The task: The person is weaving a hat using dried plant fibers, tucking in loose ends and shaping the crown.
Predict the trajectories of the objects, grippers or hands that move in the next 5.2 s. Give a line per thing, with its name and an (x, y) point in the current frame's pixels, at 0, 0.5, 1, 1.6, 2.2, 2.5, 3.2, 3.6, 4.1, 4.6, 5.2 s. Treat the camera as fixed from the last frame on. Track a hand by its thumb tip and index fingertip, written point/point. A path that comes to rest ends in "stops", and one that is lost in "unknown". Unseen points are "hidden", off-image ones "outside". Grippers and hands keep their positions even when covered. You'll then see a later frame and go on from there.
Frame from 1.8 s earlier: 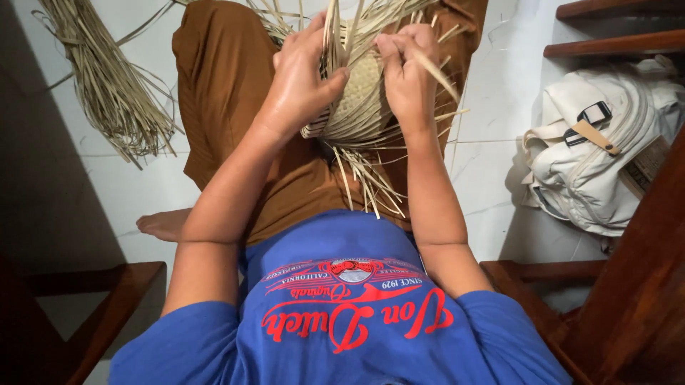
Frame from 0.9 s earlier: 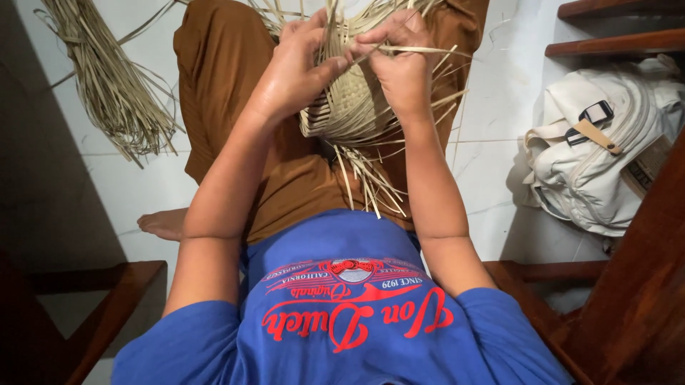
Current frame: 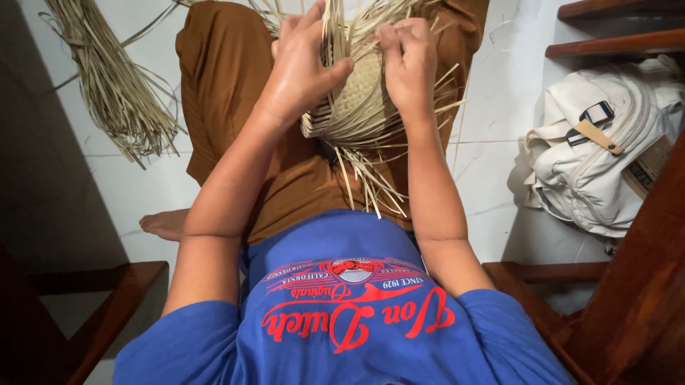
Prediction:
left hand: (344, 69)/(342, 38) (347, 68)/(342, 53) (345, 61)/(344, 36) (348, 57)/(344, 51) (342, 62)/(341, 38) (343, 61)/(337, 40) unknown
right hand: (382, 31)/(381, 42) (356, 52)/(365, 53) (350, 36)/(359, 28) (361, 37)/(371, 38) (364, 40)/(363, 31) (357, 50)/(366, 52) (365, 46)/(372, 53) (367, 48)/(373, 51) (364, 46)/(369, 50) (369, 58)/(383, 43) (381, 88)/(379, 90)

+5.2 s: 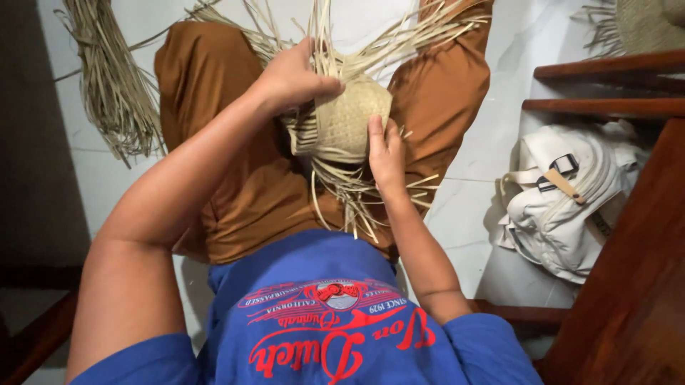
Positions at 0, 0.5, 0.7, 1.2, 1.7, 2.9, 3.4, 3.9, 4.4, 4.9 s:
partly woven straw hat: (345, 118) (359, 110) (360, 108) (361, 108) (361, 108) (361, 108) (367, 107) (362, 108) stops
left hand: (333, 89)/(321, 56) (326, 133)/(320, 63) (313, 144)/(306, 50) (307, 46)/(331, 2) (209, 49)/(204, 45) (276, 148)/(282, 138) (328, 169)/(319, 95) (327, 138)/(323, 95) (323, 159)/(308, 99) (335, 151)/(321, 133)
right hand: (377, 120)/(373, 121) (387, 116)/(384, 124) (380, 113)/(388, 128) (402, 100)/(411, 94) (411, 93)/(418, 88) (396, 30)/(399, 51) (381, 173)/(376, 165) (390, 169)/(387, 164) (389, 112)/(390, 98) (338, 149)/(345, 133)

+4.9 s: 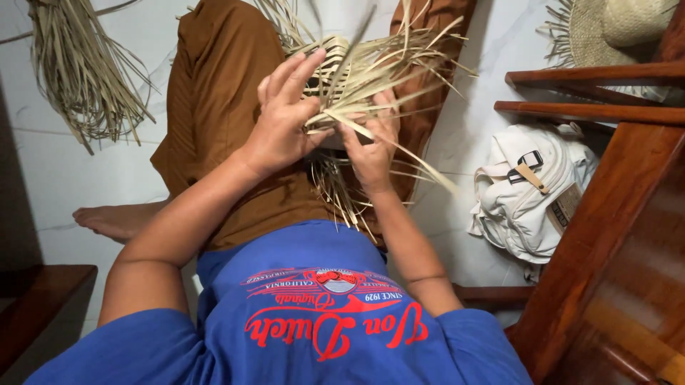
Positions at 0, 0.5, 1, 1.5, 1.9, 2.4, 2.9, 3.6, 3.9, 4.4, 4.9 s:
left hand: (343, 126)/(327, 109) (320, 131)/(325, 120) (330, 125)/(330, 98) (325, 110)/(328, 71) (330, 123)/(342, 97) (341, 123)/(339, 116) (329, 92)/(337, 59) (334, 120)/(338, 87) (330, 116)/(339, 95) (334, 117)/(337, 108) (338, 114)/(339, 104)
right hand: (340, 127)/(348, 113) (344, 133)/(344, 127) (337, 117)/(338, 109) (344, 127)/(348, 112) (369, 101)/(365, 99) (353, 113)/(361, 116) (362, 109)/(365, 118) (348, 100)/(357, 102) (352, 107)/(355, 108) (385, 96)/(390, 104) (345, 120)/(351, 114)

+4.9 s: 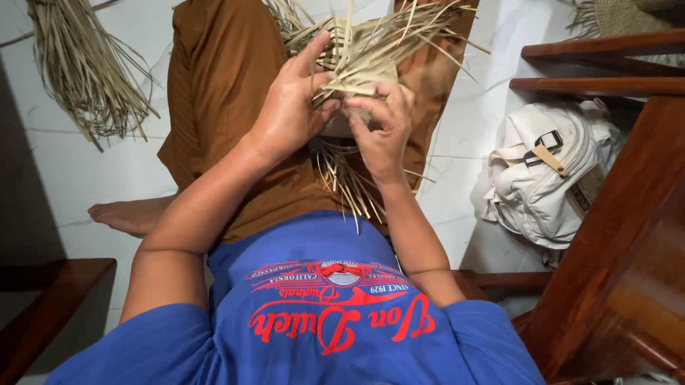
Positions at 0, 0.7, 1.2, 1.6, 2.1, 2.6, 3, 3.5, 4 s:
left hand: (333, 102)/(333, 91) (329, 104)/(339, 79) (330, 102)/(335, 71) (333, 102)/(332, 82) (332, 99)/(335, 79) (332, 97)/(343, 82) (330, 100)/(330, 79) (331, 99)/(337, 67) (339, 97)/(336, 80)
right hand: (341, 108)/(347, 101) (346, 89)/(347, 84) (387, 70)/(383, 74) (351, 103)/(354, 87) (348, 89)/(353, 86) (344, 83)/(350, 73) (357, 90)/(357, 79) (385, 71)/(383, 85) (359, 83)/(363, 88)

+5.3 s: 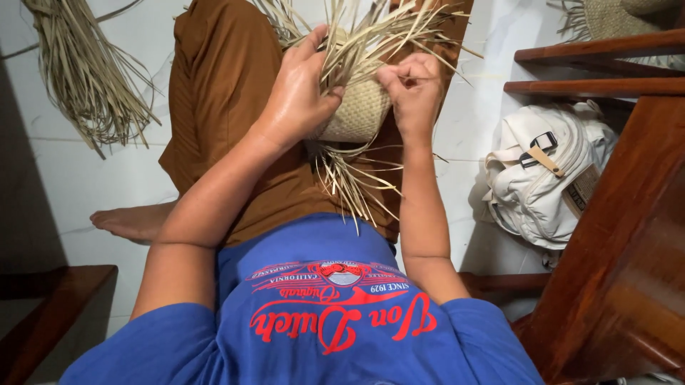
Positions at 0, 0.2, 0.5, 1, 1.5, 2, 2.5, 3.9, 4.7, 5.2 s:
partly woven straw hat: (348, 90) (348, 90) (348, 91) (347, 91) (349, 92) (353, 92) (359, 98) (355, 95) stops
left hand: (334, 92)/(338, 72) (338, 91)/(339, 53) (338, 91)/(341, 80) (335, 90)/(346, 52) (339, 90)/(347, 49) (344, 88)/(348, 75) (353, 88)/(342, 46) (305, 148)/(303, 88) (334, 130)/(310, 59) (348, 93)/(305, 38)
right hand: (380, 71)/(391, 79) (373, 76)/(371, 72) (359, 80)/(367, 78) (358, 65)/(364, 49) (397, 58)/(388, 64) (357, 89)/(362, 81) (360, 71)/(366, 67) (386, 63)/(389, 65) stops

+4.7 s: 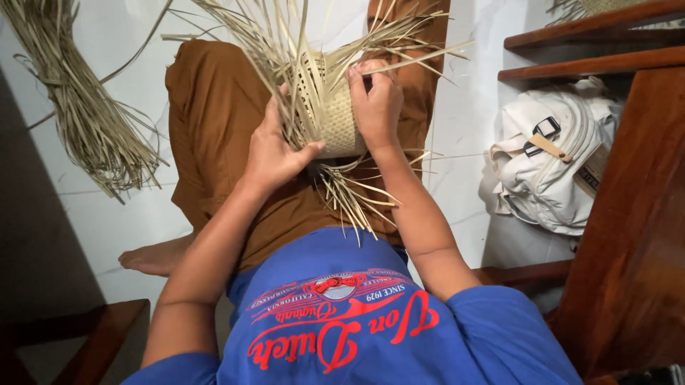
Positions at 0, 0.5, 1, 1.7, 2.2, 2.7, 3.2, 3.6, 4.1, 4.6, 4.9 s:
partly woven straw hat: (329, 107) (329, 106) (320, 92) (332, 74) (324, 74) (321, 88) (318, 90) (320, 91) stops
left hand: (317, 147)/(280, 86) (323, 109)/(274, 67) (316, 76)/(269, 41) (337, 70)/(298, 43) (322, 93)/(287, 46) (320, 187)/(325, 174) (314, 110)/(305, 97) (311, 114)/(304, 97) (313, 114)/(303, 97) (312, 112)/(310, 108) (307, 108)/(307, 91)
right hand: (350, 70)/(357, 73) (351, 70)/(358, 72) (353, 84)/(367, 65) (364, 86)/(360, 88) (353, 80)/(362, 76) (359, 74)/(359, 61) (335, 104)/(327, 101) (326, 87)/(332, 77) (326, 94)/(330, 96) (322, 87)/(324, 85) (311, 92)/(310, 94)

